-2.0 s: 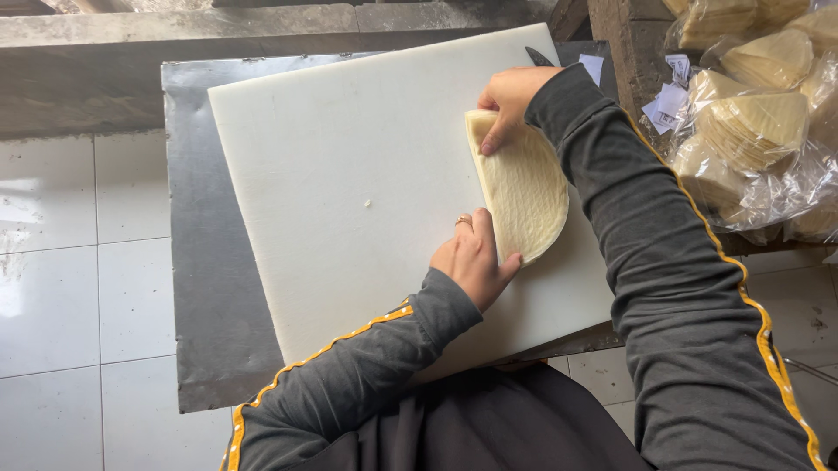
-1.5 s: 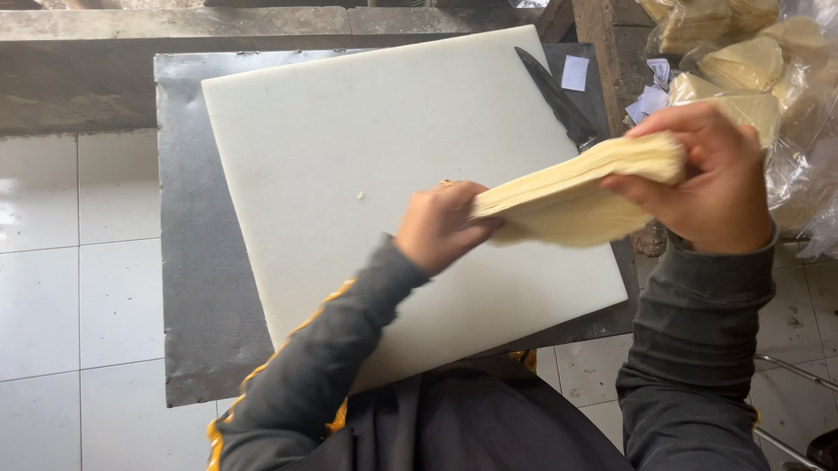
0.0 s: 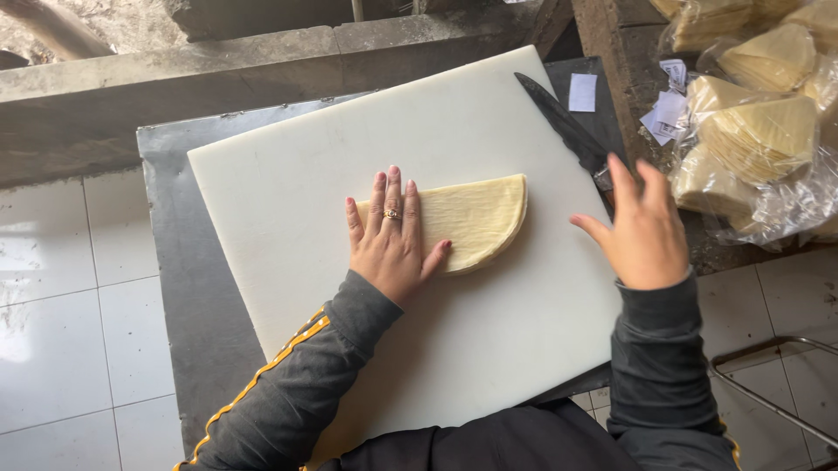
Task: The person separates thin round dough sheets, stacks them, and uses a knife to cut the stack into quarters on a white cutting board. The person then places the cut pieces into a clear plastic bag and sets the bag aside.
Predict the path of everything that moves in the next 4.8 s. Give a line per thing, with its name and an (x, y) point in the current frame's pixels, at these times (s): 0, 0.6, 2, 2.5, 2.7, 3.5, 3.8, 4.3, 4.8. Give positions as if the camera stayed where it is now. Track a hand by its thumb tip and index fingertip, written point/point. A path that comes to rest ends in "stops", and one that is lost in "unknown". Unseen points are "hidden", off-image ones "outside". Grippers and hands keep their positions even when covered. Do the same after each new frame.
knife with wooden handle: (583, 144) (573, 195) (520, 238) (513, 244) (514, 245) (514, 247) (511, 249) stops
right hand: (570, 218)/(614, 155) (601, 264)/(614, 215) (569, 308)/(568, 248) (561, 315)/(559, 255) (560, 316)/(558, 256) (558, 317)/(558, 258) (555, 319)/(557, 260) stops

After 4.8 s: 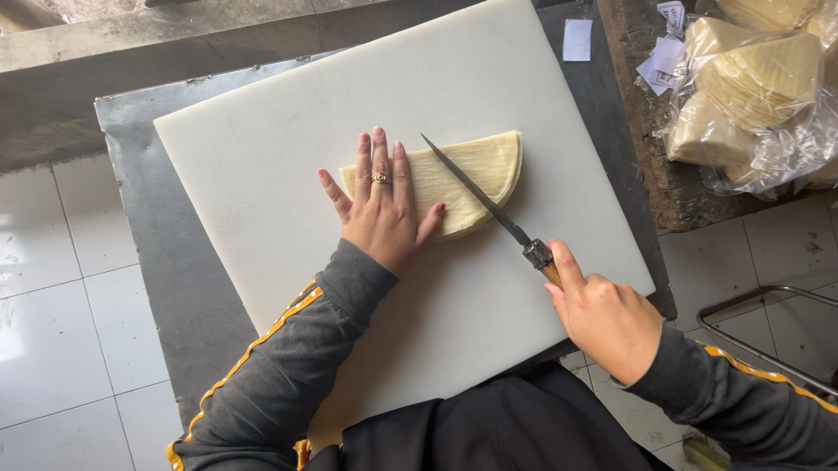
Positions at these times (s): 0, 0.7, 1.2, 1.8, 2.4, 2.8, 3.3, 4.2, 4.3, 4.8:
knife with wooden handle: (507, 222) (506, 235) (506, 228) (472, 197) (615, 356) (681, 266) (680, 140) (497, 278) (495, 270) (487, 262)
white cutting board: (406, 209) (406, 209) (406, 209) (406, 209) (406, 209) (419, 229) (413, 210) (466, 251) stops
left hand: (443, 203)/(394, 143) (470, 202)/(423, 153) (468, 200)/(420, 149) (467, 198)/(421, 150) (468, 198)/(426, 147) (384, 198)/(353, 136) (411, 264)/(357, 234) (308, 176)/(296, 158) (259, 155)/(251, 141) (286, 143)/(276, 134)
right hand: (551, 291)/(554, 237) (545, 300)/(564, 282) (565, 291)/(566, 263) (521, 250)/(526, 228) (693, 452)/(684, 407) (610, 336)/(614, 318) (641, 186)/(630, 174) (525, 337)/(542, 326) (520, 334)/(540, 324) (508, 324)/(534, 325)

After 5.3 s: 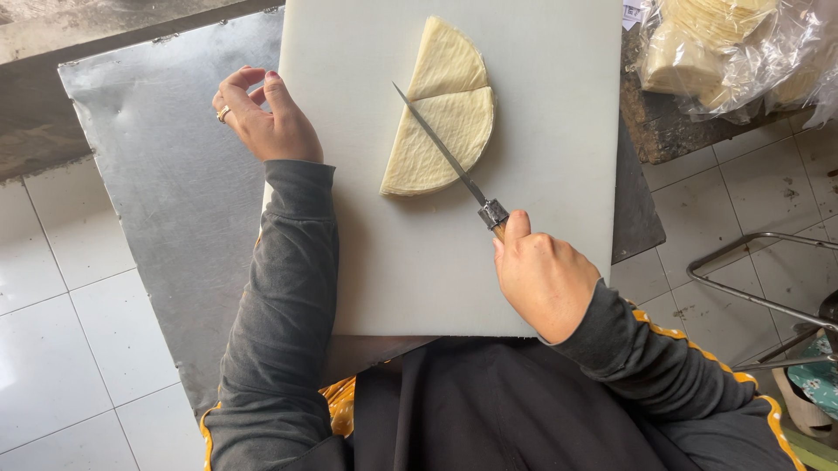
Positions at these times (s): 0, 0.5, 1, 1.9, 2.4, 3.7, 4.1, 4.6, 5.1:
knife with wooden handle: (467, 181) (468, 183) (475, 180) (477, 178) (480, 191) (471, 189) (456, 178) (479, 201) (571, 322)
left hand: (267, 80)/(257, 72) (271, 81)/(263, 74) (272, 79)/(266, 73) (274, 79)/(270, 74) (398, 128)/(378, 106) (430, 155)/(389, 109) (426, 146)/(380, 101) stops
right hand: (497, 243)/(522, 242) (496, 245)/(520, 239) (501, 244)/(526, 239) (509, 240)/(532, 227) (501, 246)/(524, 227) (499, 240)/(523, 226) (477, 217)/(501, 206) (487, 201)/(499, 199) (590, 333)/(610, 316)

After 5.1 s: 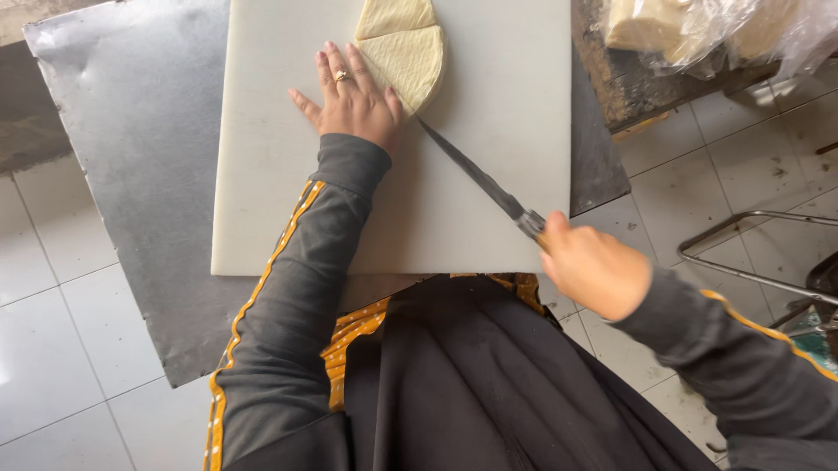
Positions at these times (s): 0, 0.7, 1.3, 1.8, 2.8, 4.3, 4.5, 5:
stack of pale dough sheets: (397, 55) (397, 55) (396, 53) (415, 34) (419, 42) (420, 30) (417, 37) (420, 37)
knife with wooden handle: (501, 198) (512, 25) (480, 14) stops
left hand: (386, 93)/(343, 48) (391, 75)/(360, 59) (390, 97)/(372, 78) (384, 6)/(380, 18) (390, 32)/(354, 15) outside (392, 8)/(373, 2) (393, 15)/(376, 6)
right hand: (544, 253)/(562, 236) (524, 95)/(546, 45) (403, 135)/(390, 69) (426, 19)/outside outside outside (431, 10)/outside (433, 15)/outside

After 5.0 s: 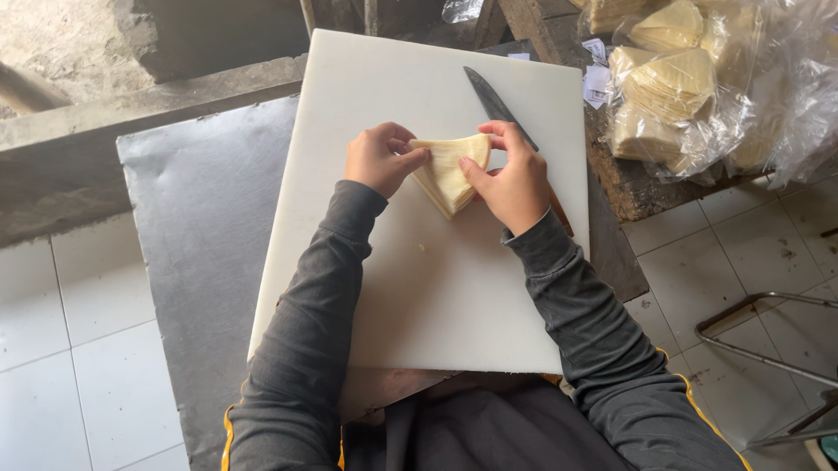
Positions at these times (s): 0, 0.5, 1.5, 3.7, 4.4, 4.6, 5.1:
stack of pale dough sheets: (450, 170) (453, 182) (492, 242) (483, 314) stops
clear plastic bag with dough wedges: (673, 86) (673, 86) (673, 86) hidden (405, 459) (379, 430) (380, 309)
left hand: (426, 153)/(409, 142) (416, 165)/(396, 171) (449, 235)/(431, 195) (511, 460)/(498, 388) outside/(384, 394) (356, 456)/(345, 363) (319, 242)/(326, 205)
right hand: (464, 159)/(483, 127) (456, 169)/(459, 132) (498, 257)/(469, 148) unknown

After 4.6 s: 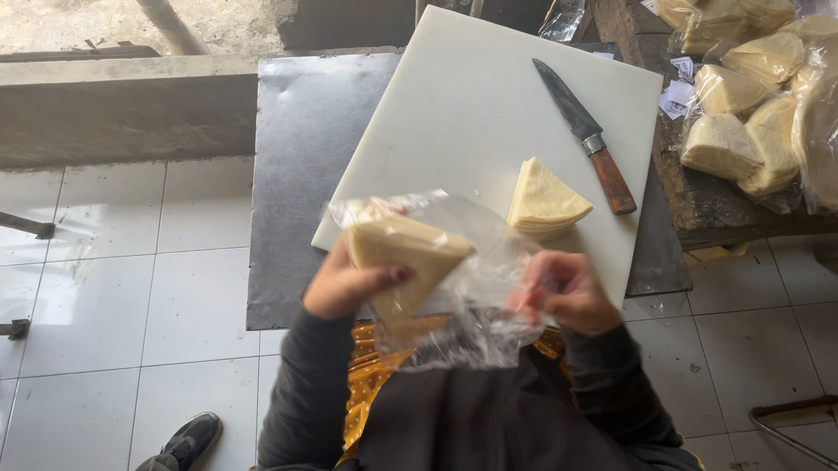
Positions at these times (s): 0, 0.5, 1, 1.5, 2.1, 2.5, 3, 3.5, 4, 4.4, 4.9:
stack of pale dough sheets: (545, 200) (545, 200) (545, 200) (545, 200) (545, 200) (532, 182) (532, 174) (532, 184) (533, 200) (576, 182) (624, 254)
clear plastic bag with dough wedges: (426, 272) (446, 201) (410, 180) (412, 191) (414, 198) (419, 186) (419, 160) stops
left hand: (406, 275)/(411, 218) (409, 138)/(418, 123) (315, 171)/(307, 137) (450, 269)/(432, 261) (514, 382)/(482, 376) (520, 387)/(485, 374) (535, 308)/(502, 296) (530, 169)/(501, 169) (516, 210)/(518, 159) (525, 230)/(571, 127) (551, 318)/(583, 340)
right hand: (532, 306)/(523, 291) (550, 289)/(561, 264) (494, 286)/(532, 219) (494, 236)/(518, 196) (559, 183)/(554, 149) (532, 186)/(546, 154) (531, 184)/(541, 164) (519, 193)/(523, 176) (521, 224)/(529, 176) (547, 221)/(554, 177) (596, 293)/(607, 355)

